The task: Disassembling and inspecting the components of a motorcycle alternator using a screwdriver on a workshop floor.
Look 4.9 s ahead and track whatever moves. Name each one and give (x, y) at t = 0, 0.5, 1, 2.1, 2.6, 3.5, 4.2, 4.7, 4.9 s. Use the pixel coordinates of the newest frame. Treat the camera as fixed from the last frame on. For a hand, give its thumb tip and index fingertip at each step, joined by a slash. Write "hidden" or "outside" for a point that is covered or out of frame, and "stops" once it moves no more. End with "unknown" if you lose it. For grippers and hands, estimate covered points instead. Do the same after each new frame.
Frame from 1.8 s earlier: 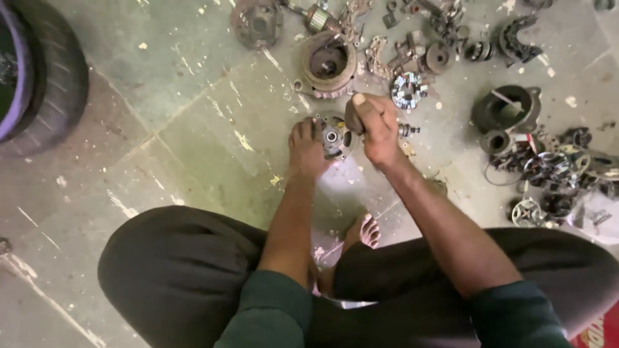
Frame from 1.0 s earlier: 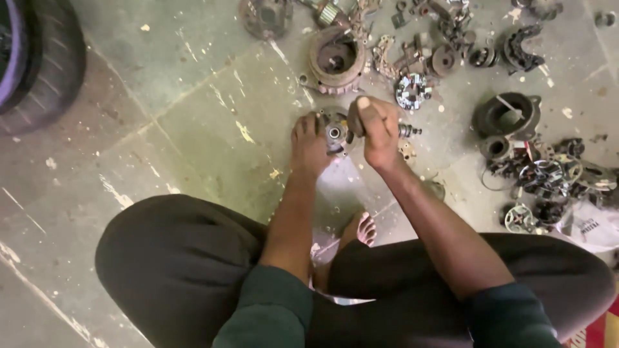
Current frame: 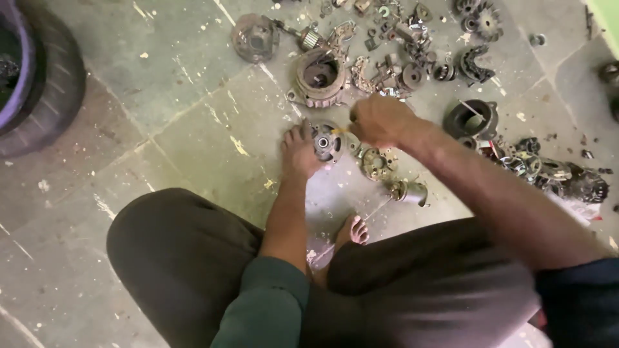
round grey metal end housing: (323, 143) (337, 155) (331, 145) (321, 131) (322, 132) (320, 134) (319, 130) (317, 132) (309, 133)
yellow and green screwdriver: (343, 131) (384, 168) (379, 168) (364, 158) (366, 160) (366, 162) (364, 159) (375, 164) (368, 172)
left hand: (328, 166)/(302, 118) (335, 157)/(318, 131) (323, 120)/(317, 121) (319, 109)/(306, 104) (319, 110)/(306, 106) (320, 112)/(306, 104) (315, 108)/(303, 105) (312, 110)/(297, 110) (296, 114)/(287, 117)
right hand: (351, 128)/(363, 130) (402, 177)/(392, 173) (391, 183)/(383, 165) (378, 180)/(371, 161) (378, 180)/(371, 163) (380, 186)/(371, 165) (378, 181)/(371, 161) (389, 182)/(389, 171) (381, 189)/(376, 174)

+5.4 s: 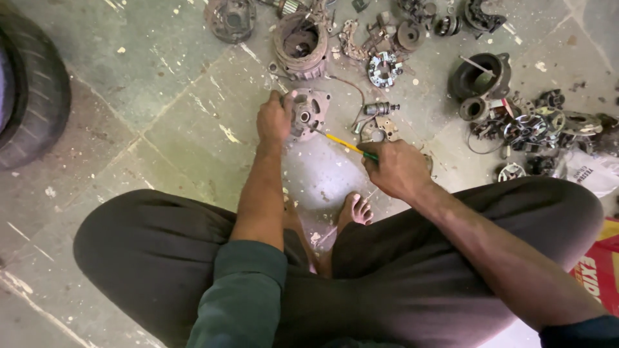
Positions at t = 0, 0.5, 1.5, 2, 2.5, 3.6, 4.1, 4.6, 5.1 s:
round grey metal end housing: (305, 114) (304, 116) (304, 117) (298, 117) (305, 114) (304, 119) (306, 119) (307, 124) (307, 128)
yellow and green screwdriver: (350, 146) (348, 141) (303, 97) (300, 117) hidden (311, 105) (308, 91) (299, 97) (295, 106)
left hand: (292, 93)/(281, 101) (289, 94)/(282, 101) (310, 140)/(286, 99) (315, 139)/(282, 100) (309, 137)/(284, 104) (313, 146)/(287, 101) (319, 144)/(284, 104) (321, 148)/(285, 106) (321, 149)/(287, 109)
right hand: (364, 160)/(359, 148) (372, 155)/(358, 142) (305, 89)/(304, 80) (303, 103)/(308, 123) (294, 113)/(307, 136) (323, 77)/(330, 99) (329, 59)/(330, 80) (312, 70)/(307, 87) (295, 91)/(301, 115)

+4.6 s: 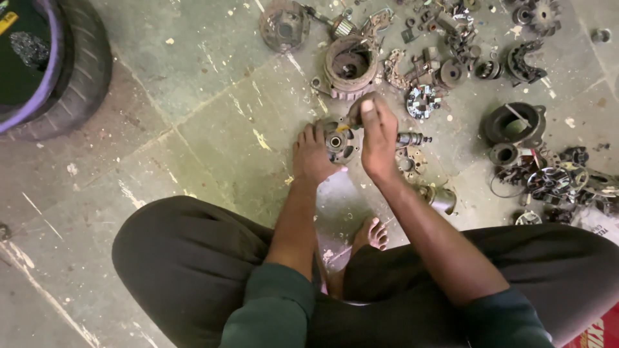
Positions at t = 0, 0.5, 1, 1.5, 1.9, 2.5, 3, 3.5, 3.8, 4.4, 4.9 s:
yellow and green screwdriver: (348, 126) (343, 134) (347, 137) (344, 129) (342, 123) (335, 131) (352, 139) (353, 142) (354, 141) (355, 141) (345, 132)
right hand: (369, 103)/(357, 117) (347, 121)/(345, 144) (350, 123)/(357, 143) (339, 128)/(340, 145) (359, 109)/(356, 130) (344, 123)/(350, 136) (376, 129)/(376, 139) (378, 131)/(379, 140) (379, 130)/(378, 140) (381, 127)/(380, 138) (355, 121)/(346, 138)

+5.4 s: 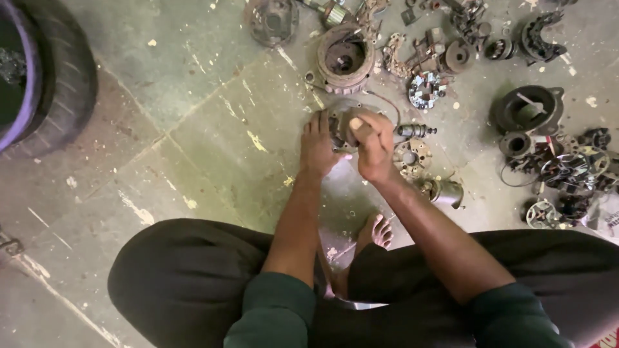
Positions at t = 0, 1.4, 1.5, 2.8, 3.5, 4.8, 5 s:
yellow and green screwdriver: (346, 130) (357, 137) (357, 138) (365, 135) (361, 131) (363, 138) (365, 138)
left hand: (349, 157)/(325, 109) (348, 155)/(326, 104) (348, 155)/(327, 105) (337, 145)/(322, 106) stops
right hand: (358, 130)/(355, 124) (361, 117)/(359, 102) (356, 120)/(369, 115) (367, 129)/(383, 124) (365, 128)/(358, 115) (372, 133)/(349, 118) (363, 133)/(373, 102)

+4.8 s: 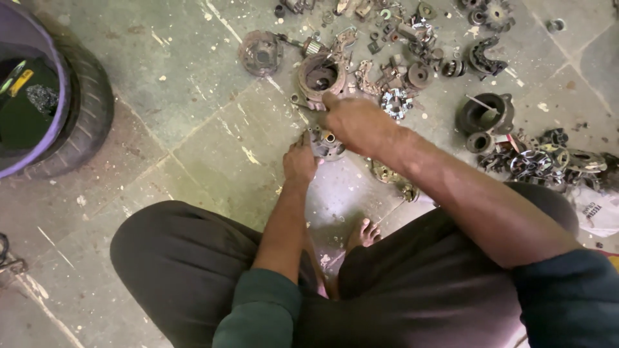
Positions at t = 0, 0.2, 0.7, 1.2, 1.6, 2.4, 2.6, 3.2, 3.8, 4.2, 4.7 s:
left hand: (322, 161)/(305, 129) (322, 160)/(304, 129) (322, 160)/(305, 127) (317, 142)/(320, 135) (318, 145)/(317, 138) stops
right hand: (338, 127)/(318, 117) (331, 128)/(337, 105) (345, 124)/(358, 115) (341, 128)/(356, 114) (348, 129)/(359, 114) (340, 133)/(348, 119) (348, 130)/(348, 122) (346, 133)/(337, 105) (345, 128)/(346, 112) (344, 130)/(341, 106) (351, 124)/(357, 124)

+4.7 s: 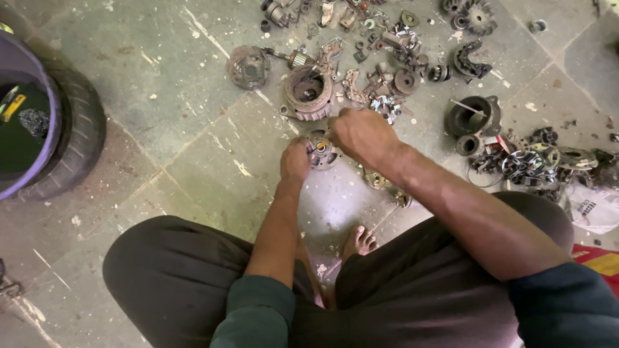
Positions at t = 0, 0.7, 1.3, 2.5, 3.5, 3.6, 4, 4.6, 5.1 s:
yellow and green screwdriver: (325, 142) (342, 131) (345, 134) (341, 131) (338, 136) (338, 136) (325, 121) stops
left hand: (312, 156)/(309, 146) (310, 152)/(309, 149) (313, 153)/(312, 149) (312, 153)/(311, 149) (311, 151)/(307, 147) (311, 146)/(307, 144) (317, 135)/(316, 129) (327, 127)/(326, 125) (329, 129)/(327, 116)
right hand: (340, 133)/(346, 131) (356, 123)/(351, 122) (355, 124)/(354, 124) (351, 119)/(354, 121) (339, 128)/(358, 127) (349, 130)/(343, 121) (337, 118)/(346, 116) (336, 121)/(325, 107) (339, 116)/(321, 112)

